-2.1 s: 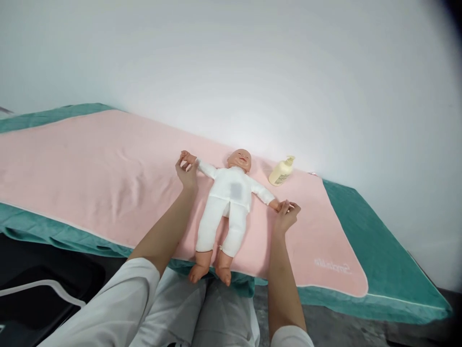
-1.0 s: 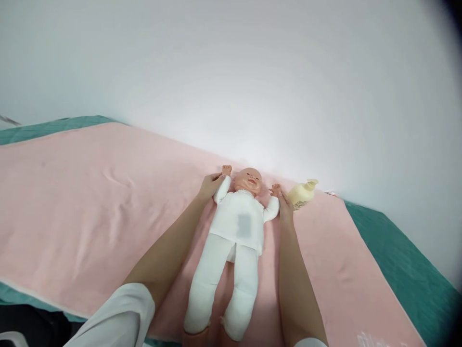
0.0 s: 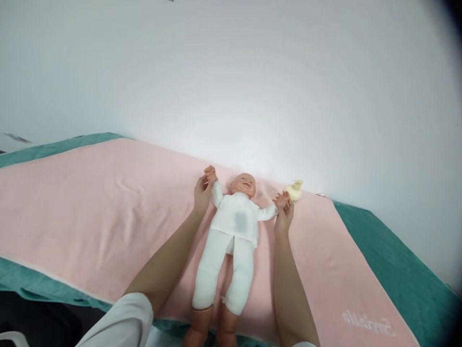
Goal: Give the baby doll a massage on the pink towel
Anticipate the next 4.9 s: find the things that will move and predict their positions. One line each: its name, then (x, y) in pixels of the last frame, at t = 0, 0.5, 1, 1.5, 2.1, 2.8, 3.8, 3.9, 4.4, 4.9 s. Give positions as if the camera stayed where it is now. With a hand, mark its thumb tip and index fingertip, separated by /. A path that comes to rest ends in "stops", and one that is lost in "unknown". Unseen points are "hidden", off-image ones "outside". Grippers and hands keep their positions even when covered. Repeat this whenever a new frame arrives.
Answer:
left hand: (214, 179)/(212, 176) (200, 208)/(193, 200) (200, 230)/(199, 220) (198, 230)/(198, 221) (197, 198)/(188, 190) (218, 171)/(220, 179) (216, 173)/(218, 177) (211, 174)/(214, 177) (201, 190)/(193, 181) (198, 220)/(186, 206)
right hand: (280, 199)/(286, 193) (275, 237)/(295, 228) (266, 251)/(270, 239) (264, 253)/(272, 240) (292, 222)/(294, 216) (274, 189)/(270, 190) (242, 187)/(243, 182) (259, 189)/(258, 184) (287, 212)/(289, 209) (275, 244)/(290, 234)

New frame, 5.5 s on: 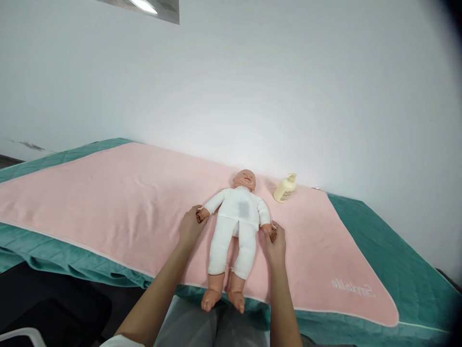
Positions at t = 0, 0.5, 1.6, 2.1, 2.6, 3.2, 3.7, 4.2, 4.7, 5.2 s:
left hand: (206, 216)/(202, 207) (203, 211)/(196, 201) (225, 170)/(223, 177) (225, 173)/(224, 181) (220, 169)/(223, 176) (210, 177)/(209, 179) (210, 201)/(203, 194) (206, 216)/(200, 213) (204, 215)/(202, 210) (200, 195)/(195, 191)

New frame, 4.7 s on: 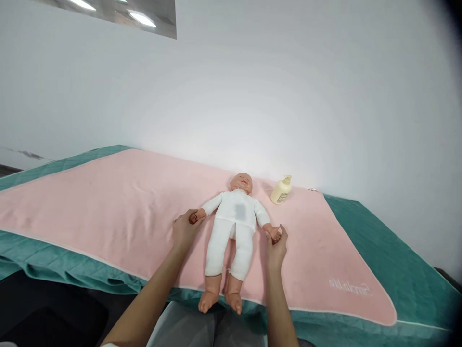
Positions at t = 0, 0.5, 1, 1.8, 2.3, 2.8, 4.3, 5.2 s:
left hand: (202, 218)/(200, 214) (197, 199)/(193, 195) (205, 176)/(209, 175) (222, 176)/(223, 184) (215, 175)/(219, 178) (207, 188)/(206, 189) (203, 217)/(201, 209) (211, 178)/(213, 178)
right hand: (269, 232)/(281, 225) (280, 202)/(281, 196) (255, 185)/(254, 182) (250, 187)/(249, 186) (250, 187)/(251, 183) (273, 203)/(273, 201) (266, 233)/(271, 223) (273, 191)/(272, 186)

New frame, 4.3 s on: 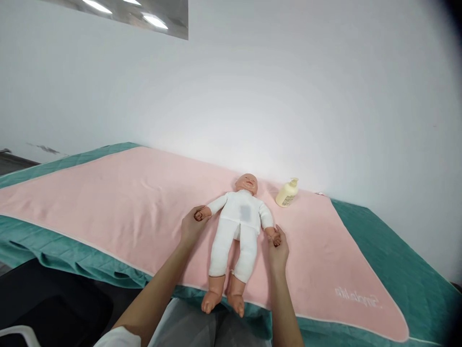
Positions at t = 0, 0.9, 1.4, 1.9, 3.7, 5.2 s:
left hand: (208, 216)/(206, 208) (216, 177)/(218, 178) (226, 177)/(228, 183) (225, 177)/(227, 181) (208, 217)/(201, 206) (226, 179)/(225, 186)
right hand: (270, 236)/(276, 226) (279, 193)/(278, 188) (237, 186)/(238, 181) (240, 187)/(245, 181) (268, 237)/(280, 230) (239, 184)/(241, 181)

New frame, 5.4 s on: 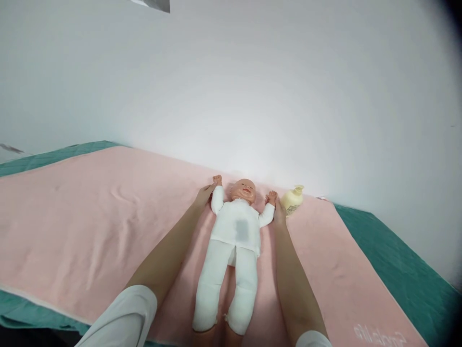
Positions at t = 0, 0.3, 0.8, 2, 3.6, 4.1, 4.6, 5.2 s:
left hand: (217, 183)/(220, 188) (214, 185)/(218, 182) (207, 210)/(204, 201) (197, 240)/(195, 231) unknown
right hand: (240, 194)/(244, 189) (273, 198)/(276, 192) (284, 235)/(293, 225) (272, 263)/(281, 250) (240, 196)/(243, 190) (238, 194)/(244, 189) (283, 201)/(280, 195) (288, 231)/(297, 224)

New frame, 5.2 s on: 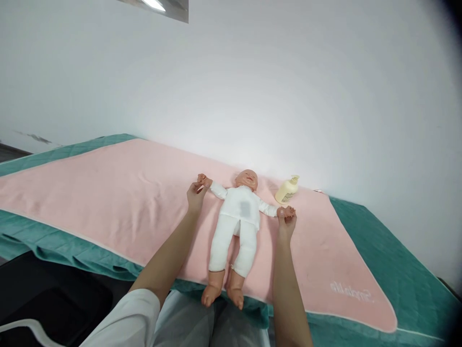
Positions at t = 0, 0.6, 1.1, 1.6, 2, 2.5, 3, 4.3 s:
left hand: (209, 184)/(204, 186) (207, 207)/(200, 196) (209, 212)/(205, 203) (206, 210)/(204, 201) (204, 203)/(202, 197) (198, 199)/(201, 198) stops
right hand: (282, 210)/(290, 207) (278, 228)/(279, 227) (282, 229)/(279, 227) (275, 227)/(280, 225) (268, 229)/(280, 225) (281, 230)/(282, 225) (285, 231)/(282, 224) (281, 229)/(280, 223)

